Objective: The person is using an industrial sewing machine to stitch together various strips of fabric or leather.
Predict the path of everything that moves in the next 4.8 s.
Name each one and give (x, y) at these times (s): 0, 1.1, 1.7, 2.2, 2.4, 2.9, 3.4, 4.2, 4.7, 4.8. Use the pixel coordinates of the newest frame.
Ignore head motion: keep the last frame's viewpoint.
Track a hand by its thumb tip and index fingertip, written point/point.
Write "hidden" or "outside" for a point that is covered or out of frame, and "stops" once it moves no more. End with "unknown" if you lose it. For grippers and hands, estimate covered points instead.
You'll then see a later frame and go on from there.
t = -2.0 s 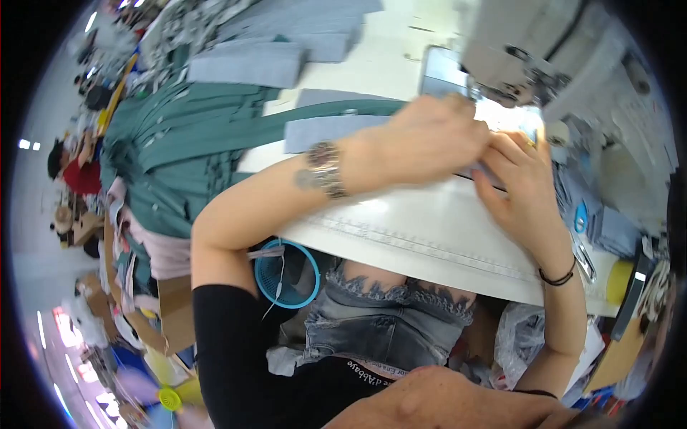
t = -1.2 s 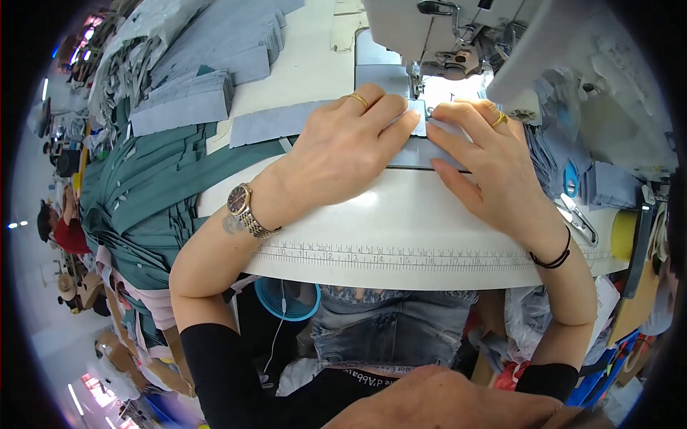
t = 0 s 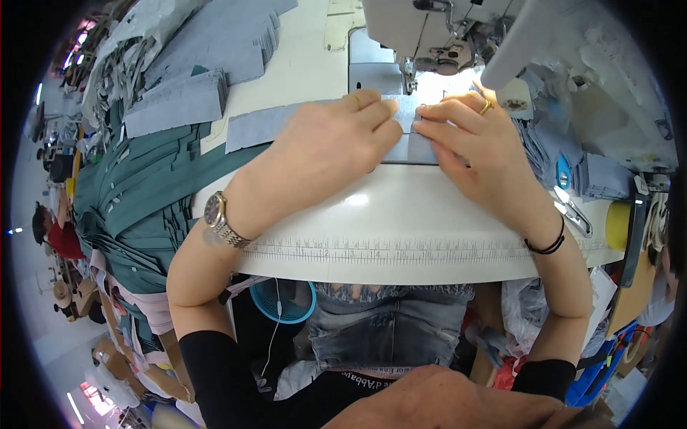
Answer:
long green fabric strap: (220, 164) (231, 135) (224, 139) (224, 139) (237, 123) (255, 167) (239, 242) (260, 245) (316, 232) (346, 209)
blue-gray fabric strip: (279, 122) (298, 85) (319, 69) stops
blue-gray fabric strip: hidden hidden hidden hidden hidden hidden hidden (320, 144) (372, 131) (372, 119)
left hand: (368, 136)/(390, 119) (372, 111)/(403, 90) (378, 140)/(389, 122) (201, 139)/(196, 134) (209, 144)/(200, 141) (422, 165)/(417, 151) outside (210, 85)/(215, 59) (347, 139)/(341, 117) (362, 164)/(349, 133)
right hand: (443, 146)/(424, 127) (434, 143)/(426, 109) (445, 154)/(427, 128) (453, 146)/(433, 128) (444, 169)/(418, 155) (345, 191)/(337, 156) (243, 302)/(223, 279) (324, 234)/(284, 190) (407, 195)/(375, 155) (398, 183)/(376, 146)

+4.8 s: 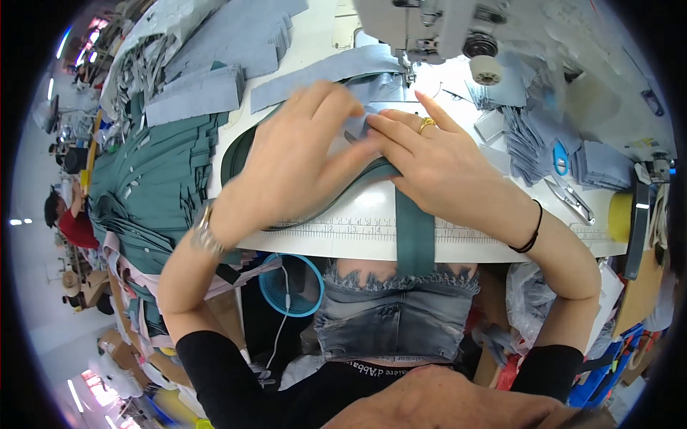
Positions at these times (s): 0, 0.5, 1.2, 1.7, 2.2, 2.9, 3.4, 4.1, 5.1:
long green fabric strap: (349, 193) (287, 146) (253, 182) (369, 103) (243, 117) (246, 116) (248, 112) (263, 134) (260, 127)
blue-gray fabric strip: (370, 107) (358, 104) (370, 99) (377, 81) (383, 79) hidden hidden hidden hidden
left hand: (363, 149)/(350, 120) (198, 133)/(198, 127) (365, 188)/(355, 183) (340, 102)/(351, 92) (356, 115)/(384, 93) (367, 114)/(396, 96) (380, 122)/(403, 95) (205, 53)/(205, 50) (347, 170)/(350, 156)
right hand: (398, 168)/(377, 133) (384, 187)/(377, 137) (412, 184)/(400, 124) (414, 180)/(401, 125) (422, 160)/(406, 116) (420, 157)/(405, 115) (444, 135)/(431, 110) (454, 122)/(440, 109) (437, 116)/(426, 102)

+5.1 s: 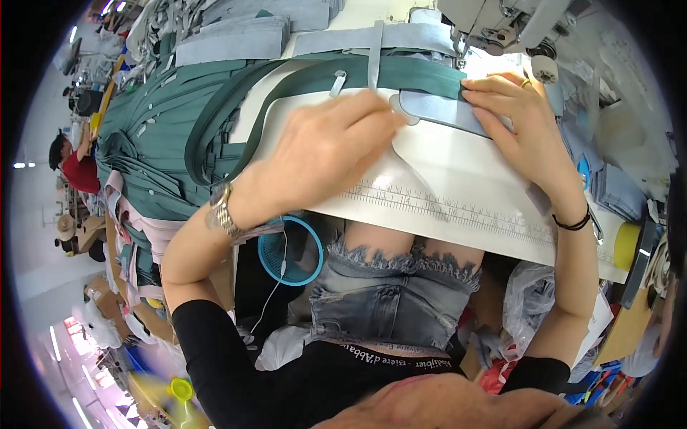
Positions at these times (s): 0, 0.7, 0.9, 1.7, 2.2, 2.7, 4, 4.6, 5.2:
long green fabric strap: (301, 80) (309, 76) (309, 78) (300, 79) (300, 68) (301, 71) (289, 68) (266, 76) (313, 78)
blue-gray fabric strip: (370, 39) (370, 39) (370, 39) (370, 39) (370, 39) (370, 39) (370, 39) (370, 39) (380, 29)
narrow gray satin ribbon: (386, 134) (405, 148) (401, 173) (439, 102) (461, 109) (458, 106) (460, 89) (454, 86) (398, 72)
left hand: (388, 137)/(395, 124) (387, 180)/(406, 148) (386, 228)/(413, 195) (408, 105)/(419, 94) (438, 102)/(442, 96) (441, 102)/(446, 93) (421, 92)/(443, 83) (434, 82)/(439, 76) (329, 29)/(333, 11)
right hand: (482, 108)/(472, 92) (481, 106)/(475, 93) (484, 109)/(472, 93) (475, 113)/(471, 96) (470, 118)/(467, 102) (468, 116)/(465, 103) (475, 118)/(470, 108) (481, 120)/(470, 91) (478, 113)/(464, 92)

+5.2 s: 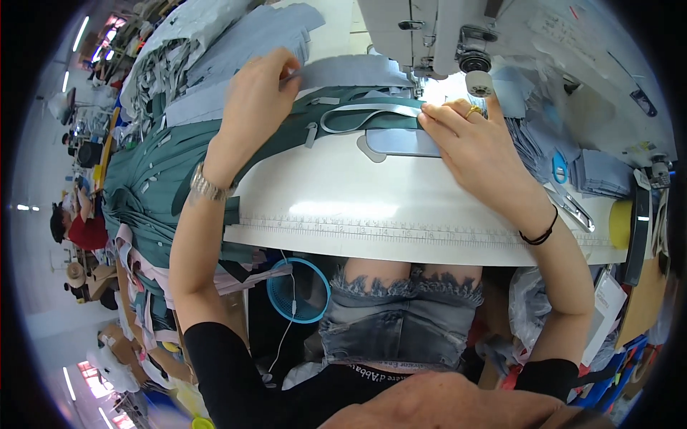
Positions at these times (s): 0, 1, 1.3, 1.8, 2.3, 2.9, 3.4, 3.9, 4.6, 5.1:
long green fabric strap: (290, 131) (247, 132) (246, 133) (245, 130) (248, 125) (239, 123) (253, 144) (248, 140) (256, 158) (258, 143)
blue-gray fabric strip: (343, 72) (389, 73) (388, 71) (383, 63) (376, 63) (363, 42) (378, 95) (380, 83) (410, 135) (430, 175)
narrow gray satin ribbon: (365, 112) (280, 126) (280, 124) (277, 123) hidden hidden (314, 134) (321, 120) (407, 241) (416, 223)
left hand: (298, 81)/(299, 63) (391, 128)/(415, 116) (397, 126)/(413, 111) (396, 116)/(411, 104) (393, 111)/(411, 102) (387, 88)/(397, 78) (386, 160)/(401, 147) (392, 142)/(404, 127) (397, 144)/(405, 132) (396, 158)/(412, 143)
right hand: (446, 135)/(429, 118) (451, 144)/(437, 130) (451, 145)/(438, 131) (435, 158)/(435, 124) (427, 153)/(431, 117) (428, 151)/(429, 114) (449, 130)/(448, 125) (442, 142)/(434, 131) (459, 158)/(447, 180) (454, 158)/(426, 139)

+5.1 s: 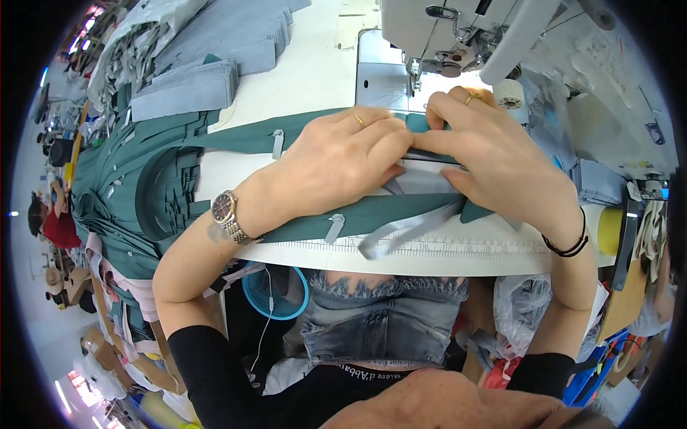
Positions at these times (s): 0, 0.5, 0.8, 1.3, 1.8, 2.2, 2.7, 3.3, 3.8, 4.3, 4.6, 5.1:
long green fabric strap: (231, 139) (235, 145) (236, 138) (237, 132) (221, 140) (222, 145) (218, 146) (224, 138) (220, 130) (214, 134) (289, 230) (256, 283)
blue-gray fabric strip: (421, 177) (421, 149) (421, 145) (408, 130) (391, 128) (399, 98) (373, 87) (370, 76) (364, 48) (324, 69) (333, 77) (310, 142)
narrow gray satin ribbon: (406, 228) (395, 187) (395, 187) (395, 187) (402, 195) (393, 140) (322, 99) (320, 88) (318, 69) (330, 127) (339, 171) (430, 313)
left hand: (386, 157)/(406, 143) (386, 129)/(408, 116) (389, 126)/(409, 112) (381, 100)/(407, 88) (377, 85)/(398, 73) (368, 139)/(392, 104) (377, 138)/(401, 123) (385, 115)/(401, 104) (380, 90)/(404, 76) (349, 110)/(359, 81) (305, 142)/(325, 95) (219, 33)/(228, 23)
right hand: (450, 161)/(421, 139) (454, 127)/(435, 115) (454, 124)/(432, 111) (460, 115)/(438, 103) (455, 144)/(450, 124) (427, 147)/(433, 135) (436, 138)/(427, 120) (450, 116)/(440, 105) (453, 103)/(441, 89) (452, 108)/(453, 104) (404, 189)/(396, 181) (420, 298)/(412, 284)

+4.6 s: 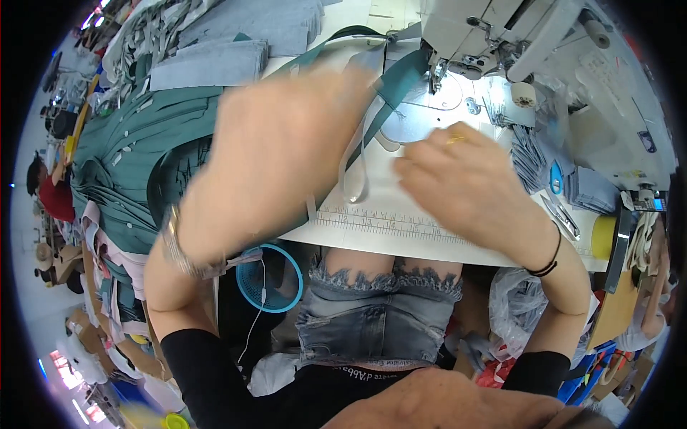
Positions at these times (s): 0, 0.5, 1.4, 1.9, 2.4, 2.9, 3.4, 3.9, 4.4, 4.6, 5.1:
long green fabric strap: (306, 206) (268, 258) (266, 219) (284, 193) (293, 97) (288, 112) (284, 107) (287, 101) (281, 106) (293, 104) (283, 107)
blue-gray fabric strip: (365, 64) (336, 122) (406, 209) (417, 173) (410, 169) (410, 171) (410, 138) (420, 125) (417, 124) (423, 118) (419, 95)
narrow gray satin ribbon: (356, 156) (434, 303) hidden hidden hidden hidden hidden hidden hidden hidden hidden
small gray fabric label: hidden hidden hidden hidden hidden hidden hidden hidden (465, 130) (449, 127) (429, 110)
left hand: (331, 122)/(355, 80) (253, 12)/(261, 4) (396, 126)/(419, 108) (416, 105)/(417, 73) (409, 103)/(413, 77) (409, 133)/(436, 107) (399, 120)/(423, 102) (407, 115)/(433, 102) (402, 113)/(428, 97) (424, 140)/(452, 112) (393, 126)/(421, 109)
right hand: (420, 176)/(413, 167) (427, 284)/(423, 268) (431, 248)/(408, 218) (439, 154)/(431, 129) (435, 166)/(427, 132) (436, 184)/(424, 154) (426, 200)/(409, 179) (441, 171)/(432, 147) (486, 158)/(478, 136) (472, 157)/(464, 132) (428, 188)/(423, 155)

